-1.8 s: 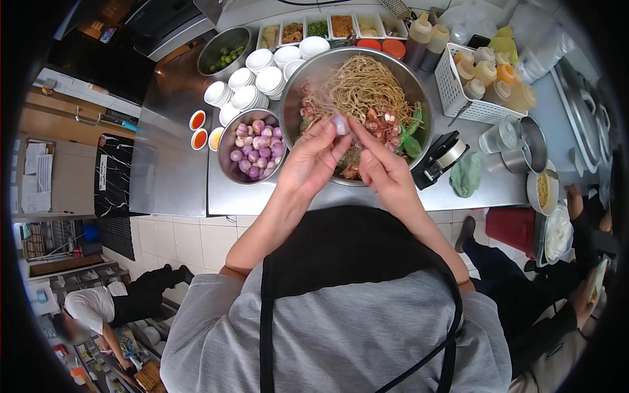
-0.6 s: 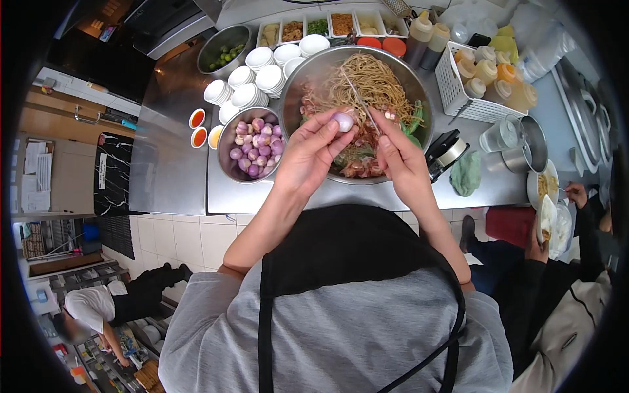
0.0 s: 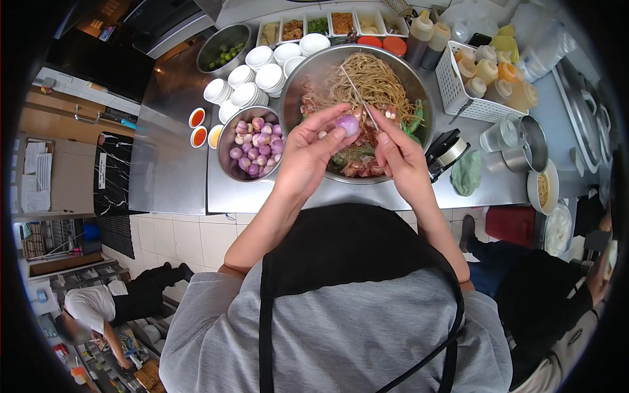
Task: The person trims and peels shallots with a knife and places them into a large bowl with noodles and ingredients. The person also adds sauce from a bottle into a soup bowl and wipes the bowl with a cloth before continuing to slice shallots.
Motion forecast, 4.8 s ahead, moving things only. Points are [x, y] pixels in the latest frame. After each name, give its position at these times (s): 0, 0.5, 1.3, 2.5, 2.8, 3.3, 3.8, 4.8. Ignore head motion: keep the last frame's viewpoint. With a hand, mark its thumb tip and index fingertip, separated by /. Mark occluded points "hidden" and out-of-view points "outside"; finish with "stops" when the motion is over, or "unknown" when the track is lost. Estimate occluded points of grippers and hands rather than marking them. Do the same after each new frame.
kitchen knife with black handle: [367, 110] [351, 123] [396, 102] [361, 121] [390, 104] [387, 106] [351, 133] [347, 133]
large purple shallot: [348, 126] [344, 124] [343, 124] [346, 123] [323, 118] hidden hidden hidden
small purple shallot: hidden hidden hidden hidden hidden hidden [336, 130] [344, 142]
left hand: [344, 130]/[348, 108] [337, 126]/[339, 109] [331, 122]/[338, 108] [342, 134]/[343, 110] [318, 123]/[325, 103] [291, 135]/[301, 122] [325, 132]/[332, 112] [336, 139]/[342, 123]
right hand: [382, 138]/[370, 115] [371, 150]/[366, 116] [405, 129]/[400, 103] [378, 147]/[368, 119] [401, 133]/[394, 107] [400, 132]/[396, 103] [373, 159]/[361, 129] [365, 161]/[359, 131]

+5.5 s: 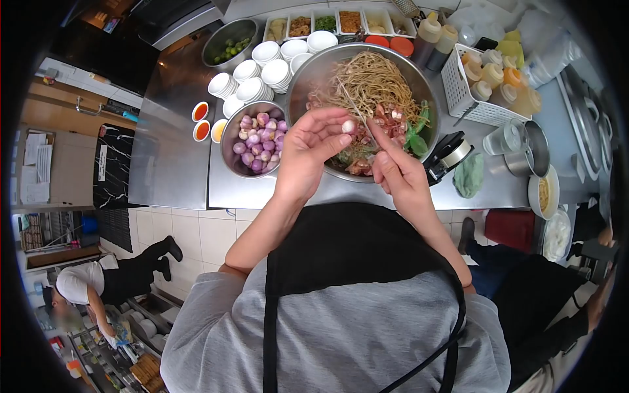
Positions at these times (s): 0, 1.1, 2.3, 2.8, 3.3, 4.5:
kitchen knife with black handle: [363, 120] [352, 126] [350, 131] [353, 129] [353, 127] [368, 117]
left hand: [347, 136]/[345, 112] [342, 131]/[347, 119] [341, 131]/[346, 123] [347, 134]/[350, 124] [343, 133]/[349, 124] [345, 135]/[353, 117]
right hand: [381, 155]/[372, 124] [375, 164]/[364, 132] [373, 164]/[363, 132] [373, 164]/[367, 134] [375, 162]/[362, 135] [384, 148]/[375, 121]

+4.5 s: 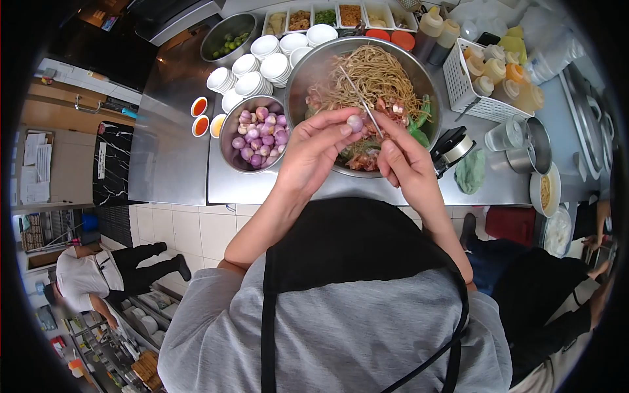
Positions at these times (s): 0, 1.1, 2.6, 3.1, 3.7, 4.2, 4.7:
kitchen knife with black handle: [369, 111] hidden [366, 112] [367, 111] [388, 107] [406, 112] [431, 109]
bunch of dried shallot stalks: [372, 77] [372, 77] [372, 77] [372, 77] [372, 77] [372, 77] [393, 80]
left hand: [345, 129]/[353, 111] [342, 123]/[350, 110] [345, 125]/[349, 110] [344, 125]/[345, 106] [274, 113]/[272, 100] [375, 130]/[376, 110] [394, 83]/[401, 66]

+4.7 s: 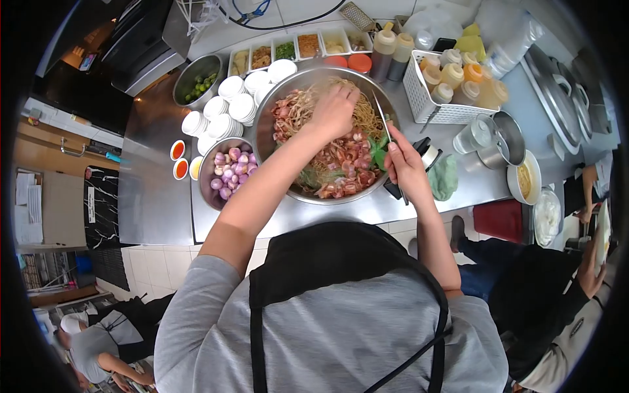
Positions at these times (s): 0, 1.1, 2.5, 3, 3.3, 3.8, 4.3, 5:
kitchen knife with black handle: [386, 130] [405, 125] [352, 129] [317, 157] [320, 157] [324, 142] [351, 128] [321, 146]
bunch of dried shallot stalks: [348, 108] [321, 61] [328, 103] stops
small pale shallot: hidden hidden hidden [306, 155] [309, 155] [328, 165] [297, 148] [316, 152]
left hand: [351, 109]/[355, 93] [279, 36]/[295, 20] [285, 157]/[275, 154] [313, 166]/[302, 147] [314, 166]/[305, 149] [327, 175]/[321, 162] [302, 159]/[296, 133] [322, 159]/[315, 143]
right hand: [392, 146]/[388, 127] [410, 149]/[404, 129] [366, 154]/[358, 132] [331, 172]/[325, 147] [333, 174]/[329, 148] [337, 157]/[340, 157] [355, 144]/[358, 141] [335, 162]/[328, 136]

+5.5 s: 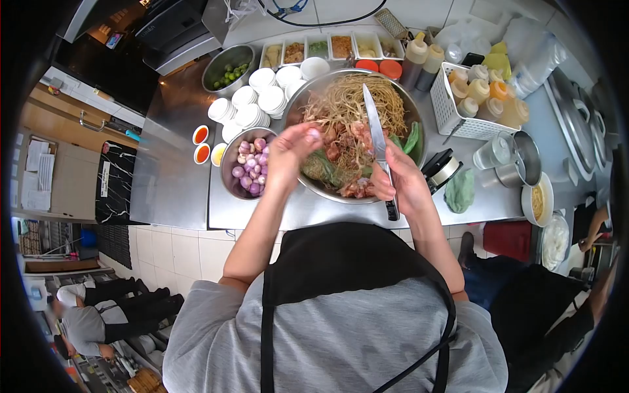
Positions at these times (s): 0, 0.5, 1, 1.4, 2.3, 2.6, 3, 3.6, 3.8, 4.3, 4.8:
kitchen knife with black handle: [380, 152] [366, 156] [356, 151] [357, 144] [360, 149] [355, 150] [355, 146] [354, 149] [366, 147] [378, 155] [361, 157]
left hand: [313, 136]/[315, 124] [353, 155]/[352, 132] [347, 153]/[347, 136] [344, 147]/[344, 131] [345, 151]/[346, 136] [345, 153]/[347, 138] [353, 158]/[352, 140] [349, 158]/[347, 135] [348, 158]/[350, 138] [342, 155]/[348, 139] [341, 155]/[347, 142]
right hand: [391, 148]/[370, 134] [371, 157]/[357, 141] [367, 162]/[359, 142] [366, 161]/[357, 143] [367, 167]/[360, 143] [363, 167]/[362, 140] [361, 166]/[365, 150] [363, 164]/[360, 153] [370, 161]/[368, 150] [385, 168]/[388, 146] [368, 173]/[359, 155]

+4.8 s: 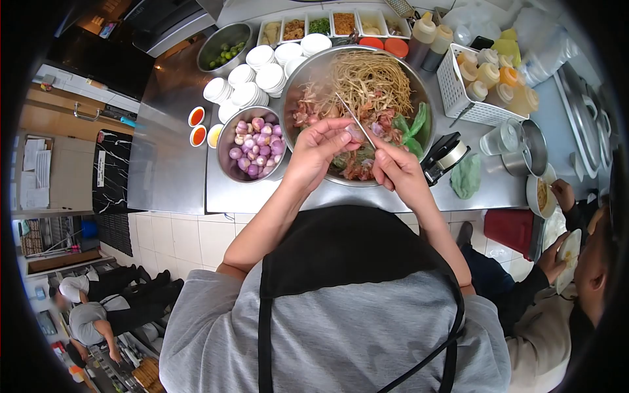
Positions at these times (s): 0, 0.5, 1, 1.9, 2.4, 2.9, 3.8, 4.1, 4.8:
kitchen knife with black handle: [368, 138] [369, 134] [365, 135] [373, 140] [372, 140] [362, 127] [361, 137] [375, 128] [395, 128]
small reddish-purple shallot: [354, 135] [354, 133] [352, 129] [354, 133] [354, 131] [351, 131] [354, 134] [356, 132] [268, 126]
left hand: [346, 134]/[352, 121] [351, 139]/[356, 121] [344, 134]/[351, 119] [348, 136]/[356, 122] [345, 134]/[352, 120] [353, 135]/[356, 119] [355, 146]/[355, 120] [353, 142]/[355, 115] [271, 128]/[273, 116]
right hand: [376, 155]/[366, 135] [376, 153]/[366, 131] [376, 152]/[366, 130] [381, 150]/[370, 130] [382, 150]/[366, 132] [374, 151]/[365, 131] [376, 161]/[366, 136] [383, 152]/[375, 129] [405, 153]/[403, 129]

